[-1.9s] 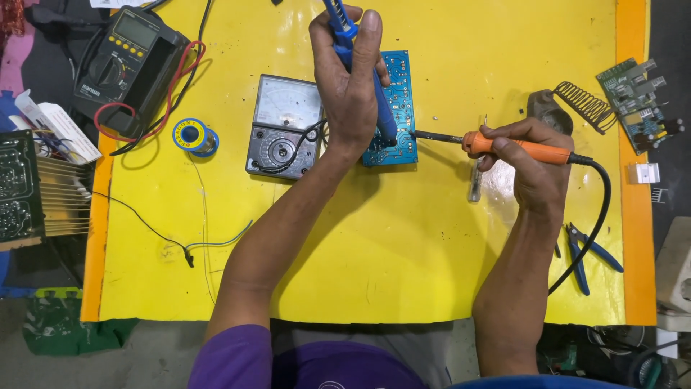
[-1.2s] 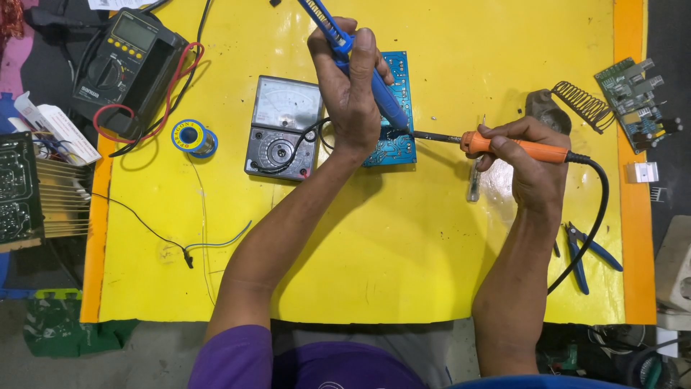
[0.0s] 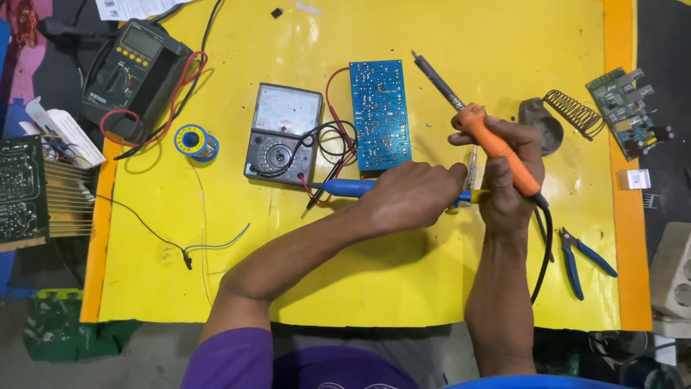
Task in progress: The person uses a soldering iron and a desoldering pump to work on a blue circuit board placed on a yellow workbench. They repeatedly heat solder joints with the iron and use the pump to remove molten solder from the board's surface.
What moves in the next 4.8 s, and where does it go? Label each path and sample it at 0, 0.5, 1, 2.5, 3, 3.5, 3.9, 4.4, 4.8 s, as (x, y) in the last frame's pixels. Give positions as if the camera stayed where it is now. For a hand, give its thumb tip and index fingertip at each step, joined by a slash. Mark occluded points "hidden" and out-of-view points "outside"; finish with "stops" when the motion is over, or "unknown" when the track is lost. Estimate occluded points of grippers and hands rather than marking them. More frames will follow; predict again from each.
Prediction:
orange-handled soldering iron: (483, 132) (498, 133) (479, 137) (477, 135) (477, 136) (480, 136) (559, 119) (651, 140) (653, 141)
blue desoldering pump: (399, 191) (341, 67) (337, 66) (336, 65) (338, 66) (337, 65) (322, 60) (328, 64) (310, 56)
left hand: (433, 203)/(451, 181) (362, 30)/(346, 17) (337, 34)/(327, 30) (335, 34)/(325, 29) (337, 36)/(326, 31) (335, 36)/(325, 33) (353, 23)/(311, 2) (291, 4)/outside outside
right hand: (501, 157)/(491, 120) (509, 126)/(501, 132) (484, 129)/(479, 135) (484, 128)/(482, 138) (485, 128)/(481, 139) (487, 128)/(486, 140) (592, 122)/(568, 115) (688, 153)/(663, 135) (689, 161)/(659, 136)

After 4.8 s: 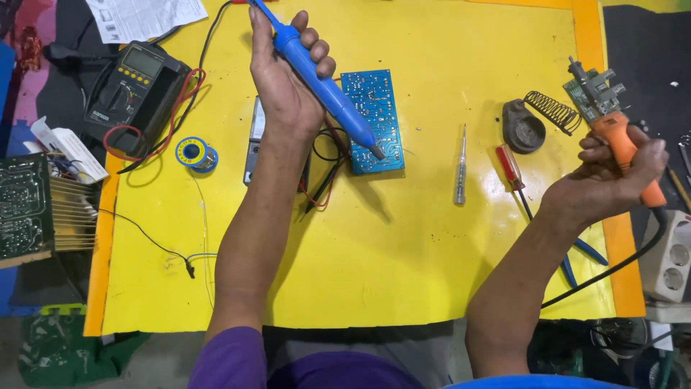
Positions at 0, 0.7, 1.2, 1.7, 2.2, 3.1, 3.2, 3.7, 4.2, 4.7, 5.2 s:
orange-handled soldering iron: (619, 137) (629, 176) (580, 145) (580, 145) (580, 145) (580, 145) (580, 145) (611, 193) (476, 134) (462, 137) (462, 136)
blue desoldering pump: (306, 68) (397, 96) (414, 169) (413, 191) (417, 167) (291, 63) (285, 60) (321, 62) (323, 60) (336, 65) (336, 66)
left hand: (250, 16)/(305, 17) (410, 119)/(429, 48) (424, 168)/(432, 160) (440, 193)/(445, 189) (447, 204)/(436, 171) (248, 19)/(270, 27) (262, 20)/(266, 20) (336, 52)/(330, 38) (333, 44)/(323, 29) (344, 50)/(336, 37) (343, 53)/(334, 36)
right hand: (651, 153)/(624, 133) (661, 179)/(638, 177) (584, 157)/(548, 160) (503, 179)/(463, 150) (625, 185)/(590, 146) (493, 173)/(488, 164) (572, 170)/(551, 162) (629, 189)/(623, 194) (481, 121)/(482, 133) (462, 123)/(469, 137) (461, 122)/(466, 136)

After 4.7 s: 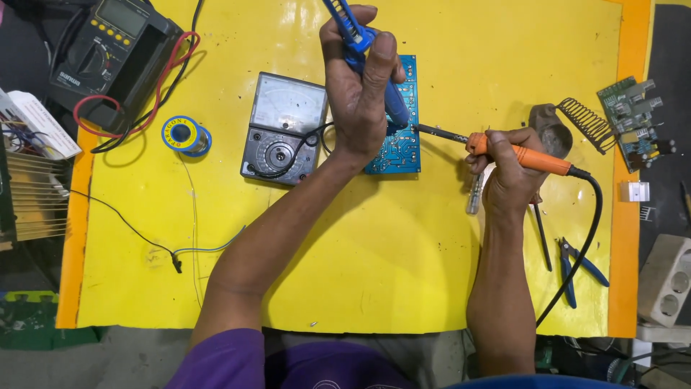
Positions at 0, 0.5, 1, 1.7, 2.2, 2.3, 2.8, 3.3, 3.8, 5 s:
orange-handled soldering iron: (491, 147) (491, 147) (494, 147) (572, 134) (608, 139) (585, 140) (512, 158) (507, 162) (502, 165) (501, 168)
blue desoldering pump: (368, 58) (368, 59) (374, 63) (410, 182) (397, 164) (405, 92) (357, 73) (374, 76) (383, 79) (373, 73)
left hand: (382, 43)/(372, 21) (379, 45)/(369, 20) (379, 48)/(374, 36) (415, 174)/(425, 174) (402, 175)/(410, 166) (429, 136)/(432, 91) (356, 3)/(365, 24) (377, 23)/(375, 32) (400, 41)/(394, 40) (382, 38)/(378, 34)
right hand: (494, 132)/(499, 149) (493, 132)/(497, 148) (493, 133)/(495, 145) (598, 159)/(584, 125) (621, 150)/(606, 132) (610, 138)/(583, 130) (522, 150)/(522, 172) (515, 157)/(517, 169) (511, 155)/(511, 170) (508, 160)/(509, 174)

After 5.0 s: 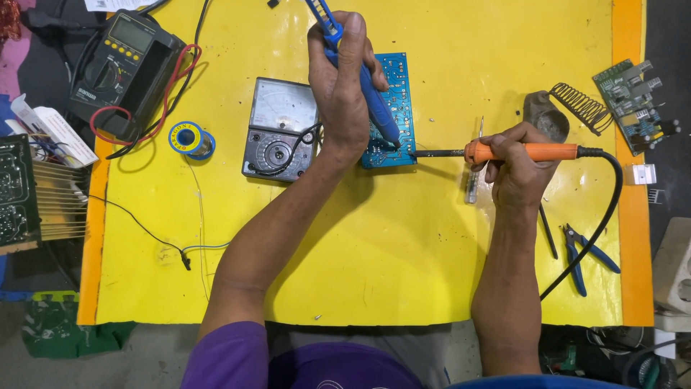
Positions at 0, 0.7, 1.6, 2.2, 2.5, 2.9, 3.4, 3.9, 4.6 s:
orange-handled soldering iron: (492, 152) (492, 152) (505, 145) (503, 148) (502, 148) (499, 150) (495, 152) stops
blue desoldering pump: (352, 63) (360, 72) (355, 73) (356, 71) (360, 73) (358, 74) (363, 76) (365, 77) (370, 80)
left hand: (355, 28)/(355, 26) (356, 40)/(358, 39) (355, 35)/(356, 35) (359, 36)/(359, 38) (361, 40)/(361, 39) (360, 39)/(360, 36) (365, 43)/(365, 39) (369, 45)/(368, 41) (386, 57)/(375, 54)
right hand: (498, 144)/(501, 158) (497, 141)/(497, 155) (513, 134)/(513, 146) (513, 133)/(512, 149) (511, 132)/(517, 155) (507, 135)/(512, 154) (500, 135)/(503, 153) stops

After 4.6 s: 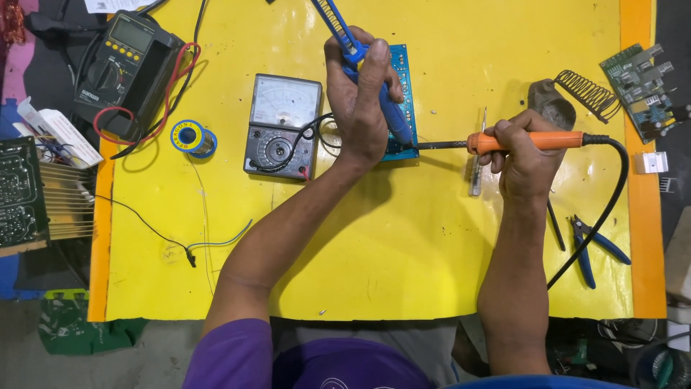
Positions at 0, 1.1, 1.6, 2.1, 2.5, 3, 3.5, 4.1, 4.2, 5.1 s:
orange-handled soldering iron: (496, 143) (549, 93) (555, 100) (515, 101) (501, 108) (496, 121) (490, 128) (490, 134) (490, 134) (473, 136)
blue desoldering pump: (366, 71) (402, 166) (385, 155) (315, 53) (320, 49) (326, 53) (335, 54) (338, 55) (338, 55) (330, 52)
left hand: (381, 47)/(371, 44) (411, 161)/(419, 161) (386, 157)/(393, 155) outside outside/(301, 2) (297, 3)/(302, 15) (316, 11)/(321, 15) (327, 14)/(330, 19) (327, 13)/(330, 20) (315, 7)/(316, 6)
right hand: (502, 125)/(504, 144) (594, 99)/(559, 80) (595, 106)/(560, 91) (514, 104)/(522, 93) (522, 99)/(505, 105) (507, 114)/(500, 122) (502, 120)/(500, 135) (498, 127)/(496, 137) (499, 127)/(497, 139) (480, 126)/(472, 132)

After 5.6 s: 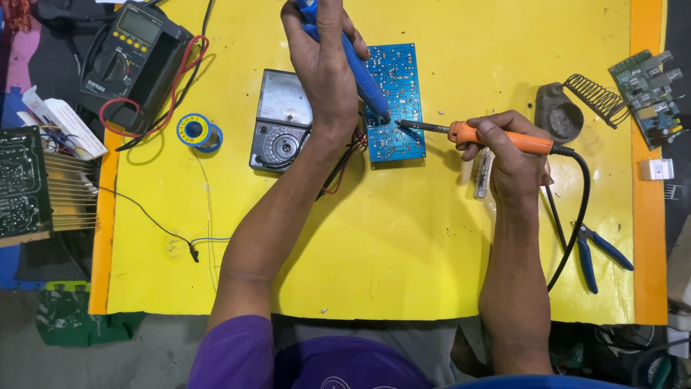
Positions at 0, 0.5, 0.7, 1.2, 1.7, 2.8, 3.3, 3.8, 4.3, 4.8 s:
orange-handled soldering iron: (476, 134) (478, 134) (476, 134) (475, 133) (476, 133) (548, 105) (578, 100) (483, 117) (557, 109) (504, 121)
blue desoldering pump: (343, 49) (343, 49) (345, 48) (346, 49) (345, 48) (370, 50) (418, 175) (408, 190) (378, 137) (321, 36)
left hand: (329, 3)/(327, 2) (328, 1)/(326, 0) (329, 2)/(329, 4) (330, 2)/(332, 7) (329, 3)/(329, 2) (418, 18)/(406, 29) (424, 172)/(429, 170) (445, 188)/(449, 177) (387, 153)/(385, 143) outside
right hand: (481, 124)/(474, 131) (484, 124)/(477, 131) (482, 125)/(475, 131) (482, 124)/(475, 130) (482, 124)/(475, 131) (591, 106)/(555, 91) (640, 112)/(587, 84) (532, 124)/(486, 101) (586, 108)/(555, 100) (519, 111)/(513, 126)

